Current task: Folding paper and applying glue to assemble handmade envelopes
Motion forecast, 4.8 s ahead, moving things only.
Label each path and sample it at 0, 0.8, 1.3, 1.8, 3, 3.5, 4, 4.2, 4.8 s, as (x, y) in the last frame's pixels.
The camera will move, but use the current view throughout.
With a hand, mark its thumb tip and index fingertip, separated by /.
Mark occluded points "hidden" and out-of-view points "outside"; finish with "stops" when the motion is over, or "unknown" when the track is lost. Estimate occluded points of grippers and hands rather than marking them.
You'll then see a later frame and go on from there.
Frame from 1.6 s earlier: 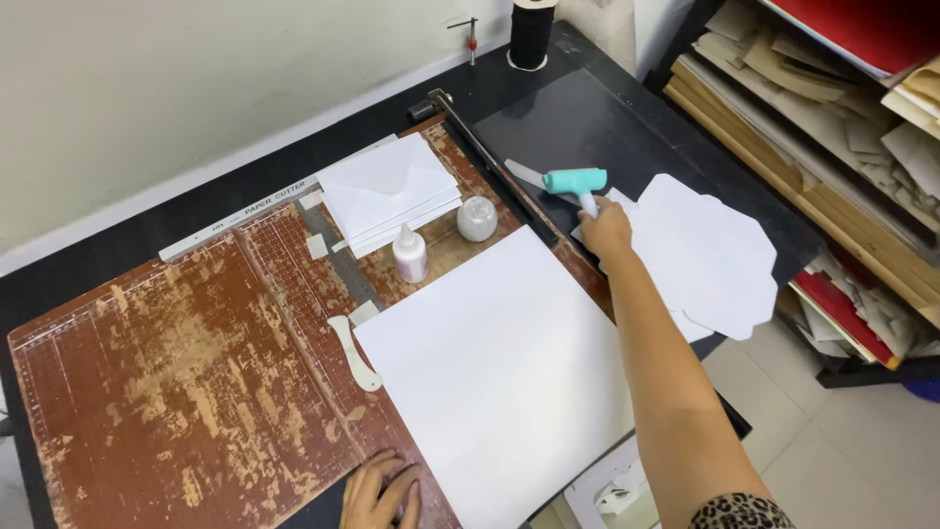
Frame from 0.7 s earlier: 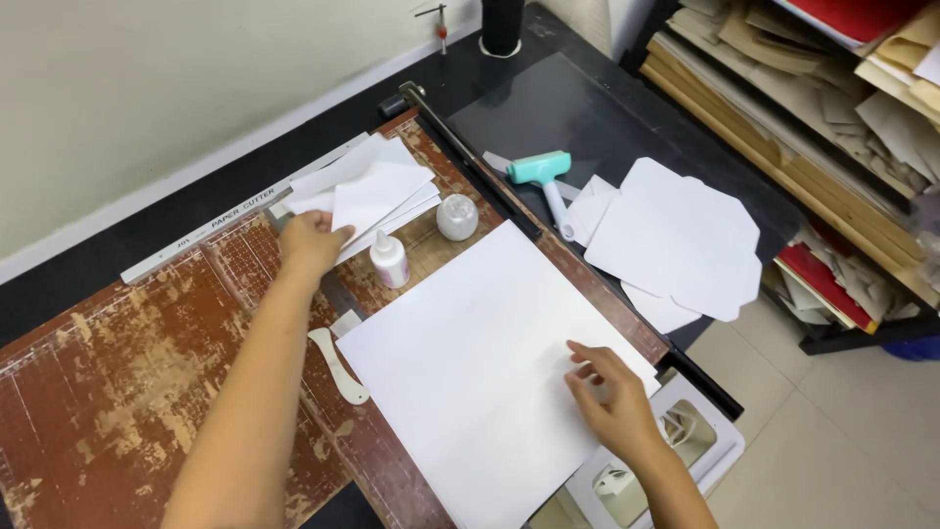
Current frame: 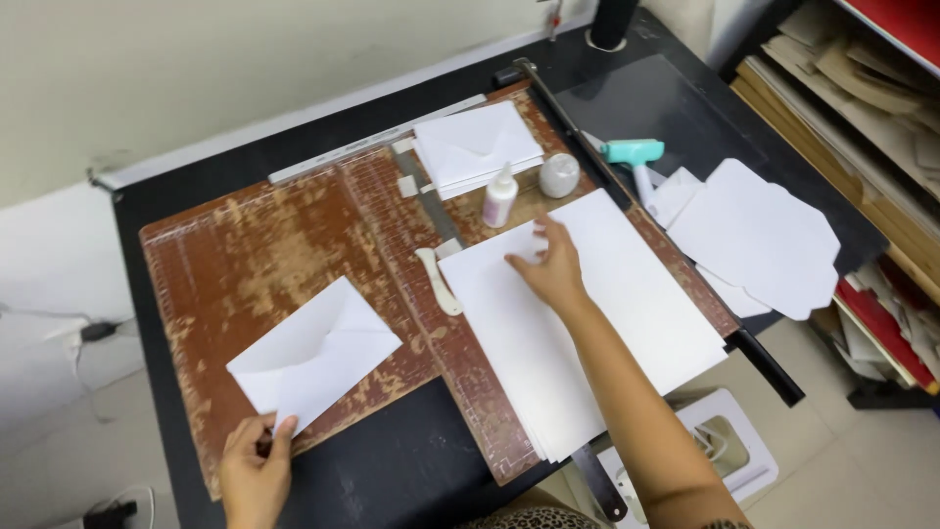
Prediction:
white paper envelope: (314, 353) (304, 378) (304, 378) (304, 370) (282, 376) (272, 381) stops
white glue bottle with pink label: (499, 198) (454, 407) (515, 360) (504, 334) (466, 252) (407, 247) (404, 252) stops
small clear glue cap: (508, 170) (407, 363) (411, 277) hidden hidden hidden hidden hidden hidden
left hand: (288, 421)/(289, 423) (409, 363)/(425, 354) (416, 279)/(408, 268) (376, 363)/(362, 374) (364, 431)/(375, 384) (362, 438)/(377, 385) (360, 443)/(376, 389) stops
right hand: (508, 257)/(540, 205) (455, 410)/(426, 425) (503, 373)/(501, 364) (491, 356)/(496, 318) (433, 264)/(445, 244) (370, 265)/(378, 236) (369, 273)/(375, 244) stops

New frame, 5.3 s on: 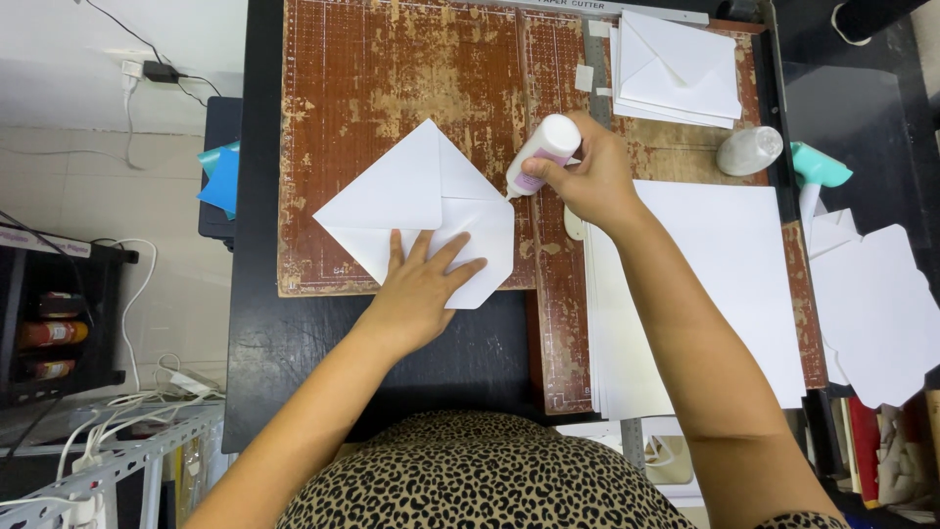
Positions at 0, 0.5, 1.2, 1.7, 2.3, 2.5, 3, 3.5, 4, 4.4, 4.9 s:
white paper envelope: (419, 210) (419, 209) (417, 208) (417, 209) (416, 208) (416, 209) (405, 199) (404, 192) (412, 200) stops
white glue bottle with pink label: (542, 156) (542, 158) (547, 163) (548, 182) (550, 211) (550, 220) (612, 188) (570, 217) (547, 230) (538, 237) (514, 249)
left hand: (441, 310)/(476, 267) (441, 309)/(476, 266) (439, 309)/(476, 266) (439, 307)/(476, 264) (438, 305)/(475, 262) (437, 304)/(474, 262) (489, 286)/(465, 232) (455, 232)/(467, 225) (449, 260)/(467, 225) stops
right hand: (530, 160)/(551, 129) (530, 161)/(550, 131) (534, 166)/(553, 138) (537, 187)/(556, 161) (539, 218)/(557, 192) (538, 228)/(557, 202) (626, 176)/(628, 177) (565, 215)/(587, 197) (533, 238)/(557, 212) (518, 248)/(545, 220) (495, 261)/(520, 229)

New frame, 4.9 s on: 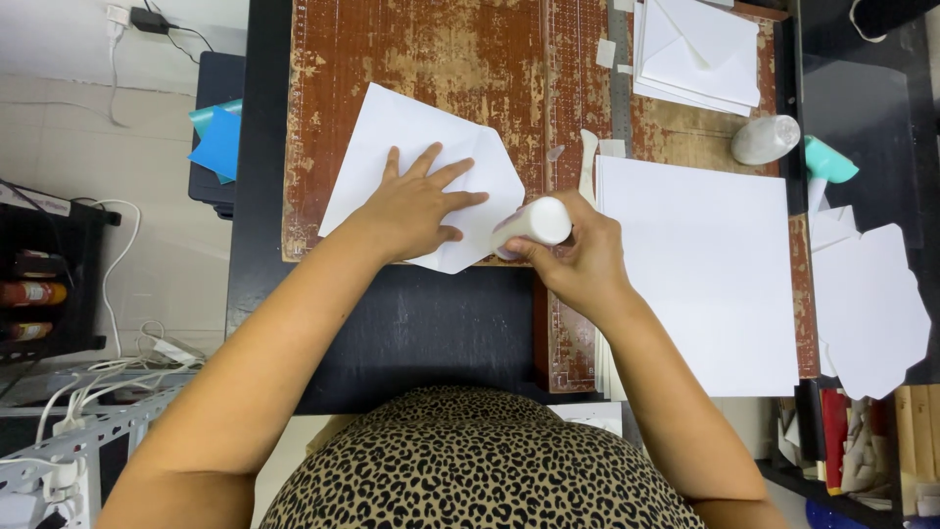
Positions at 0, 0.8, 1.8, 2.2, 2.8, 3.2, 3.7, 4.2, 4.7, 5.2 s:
white paper envelope: (420, 170) (420, 172) (421, 172) (423, 170) (428, 181) (419, 181) (409, 173) (406, 171) stops
white glue bottle with pink label: (530, 228) (494, 248) (518, 231) (569, 208) (665, 183) (643, 100) (627, 100) stops
left hand: (458, 236)/(477, 202) (458, 239)/(479, 202) (457, 239)/(478, 202) (457, 234)/(478, 198) (417, 245)/(428, 224) (437, 283)/(424, 247) (442, 254)/(402, 248) (426, 251)/(411, 186) (450, 238)/(445, 196) (464, 208)/(439, 179)
right hand: (508, 240)/(536, 208) (469, 263)/(491, 231) (497, 247)/(521, 214) (552, 206)/(575, 188) (661, 191)/(661, 176) (612, 113)/(651, 86) (623, 148)/(664, 115) (432, 238)/(439, 161) (445, 195)/(453, 138) (444, 196)/(469, 140)

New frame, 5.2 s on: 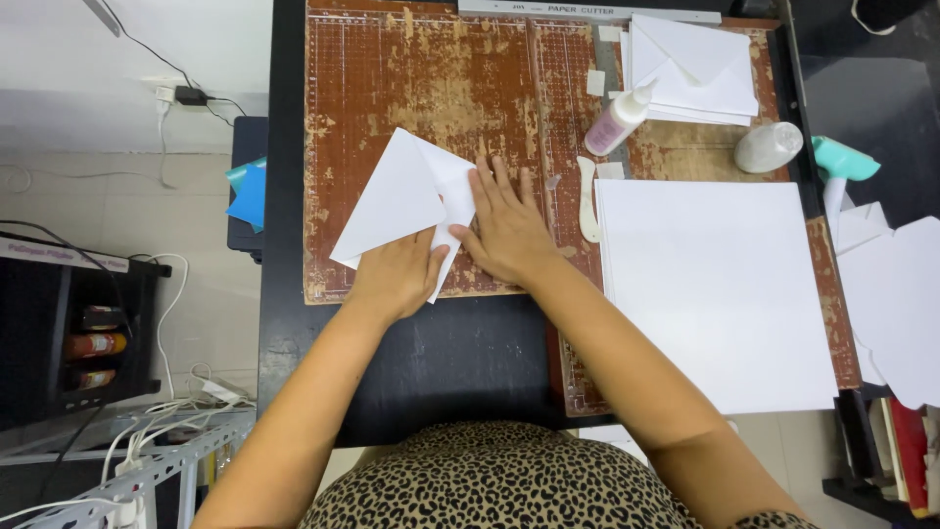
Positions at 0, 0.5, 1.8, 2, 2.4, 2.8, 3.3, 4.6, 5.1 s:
cream bone folder: (587, 200) (587, 200) (465, 166) (485, 161) (418, 241) (435, 307) (455, 298) (464, 184) (486, 153)
left hand: (463, 240)/(441, 214) (451, 235)/(444, 216) (428, 226)/(412, 198) (396, 228)/(409, 189) (390, 225)/(410, 194) (412, 228)/(416, 194) (412, 227)/(426, 200) (407, 230)/(419, 205) (405, 229)/(414, 209)
right hand: (448, 229)/(469, 176) (409, 359)/(407, 291) (469, 202)/(462, 169) (496, 199)/(491, 160) (432, 262)/(413, 238) (461, 331)/(440, 310) (478, 318)/(453, 297) (494, 197)/(475, 194) (512, 161)/(485, 157)

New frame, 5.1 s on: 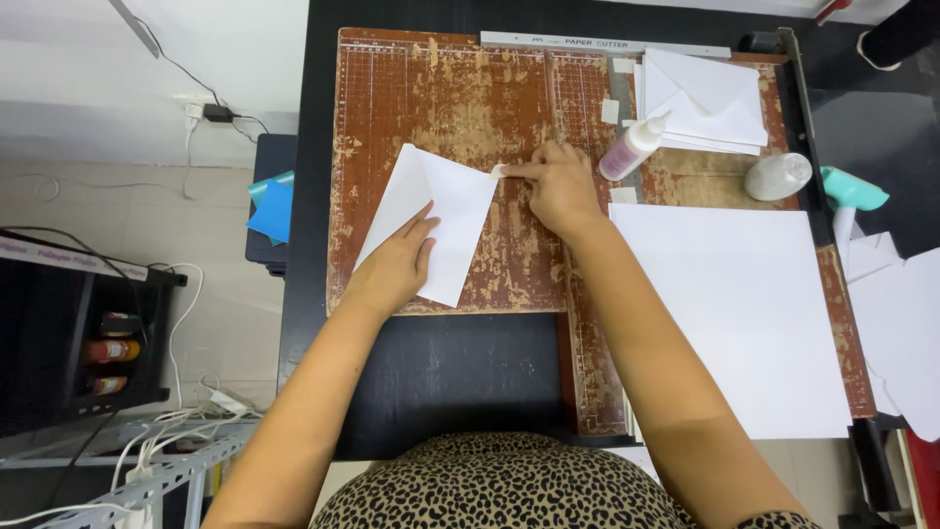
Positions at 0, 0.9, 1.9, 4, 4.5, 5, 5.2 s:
white paper envelope: (430, 220) (419, 265) (573, 300) hidden (761, 382) (666, 375) (712, 371)
cream bone folder: (507, 172) (524, 179) stops
left hand: (428, 242)/(437, 223) (388, 291)/(355, 262) (535, 309)/(519, 285) unknown
right hand: (531, 180)/(506, 175) (484, 233)/(472, 216) (761, 356)/(760, 313) outside (832, 436)/(822, 429) outside/(937, 454) outside/(936, 410)

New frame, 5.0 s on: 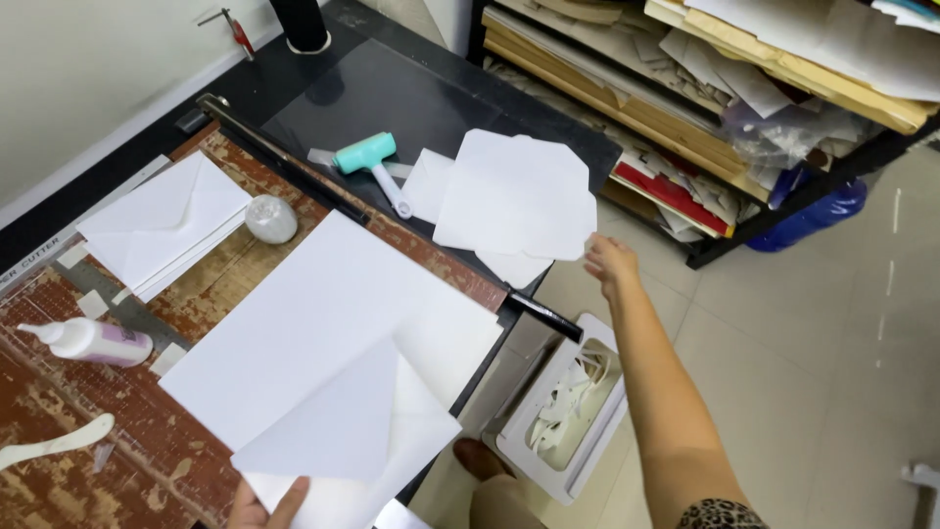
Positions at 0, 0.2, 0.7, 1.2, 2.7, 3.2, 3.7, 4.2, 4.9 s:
white paper envelope: (350, 441) (369, 403) (443, 315) (405, 342) (530, 237) (468, 259) (431, 278) (435, 279) (582, 167)
stack of white envelope blanks: (517, 200) (513, 200) (580, 85) (408, 112) (455, 134) stops
white paper envelope: (426, 185) (426, 185) (426, 185) (426, 185) (576, 297) (499, 317) hidden hidden (584, 186)
left hand: (303, 481)/(278, 450) (323, 435)/(300, 413) (395, 331)/(375, 308) (360, 375)/(335, 359) (477, 233)/(474, 228) (428, 270)/(415, 269) (379, 299)/(372, 293) (404, 329)/(380, 308) (384, 370)/(382, 360)
right hand: (589, 233)/(605, 237) (562, 215)/(574, 215) (637, 111)/(629, 94) (453, 143)/(459, 128) (592, 180)/(577, 200) (512, 205)/(502, 179) (489, 267)/(469, 238) (501, 274)/(481, 244) (616, 193)/(617, 180)

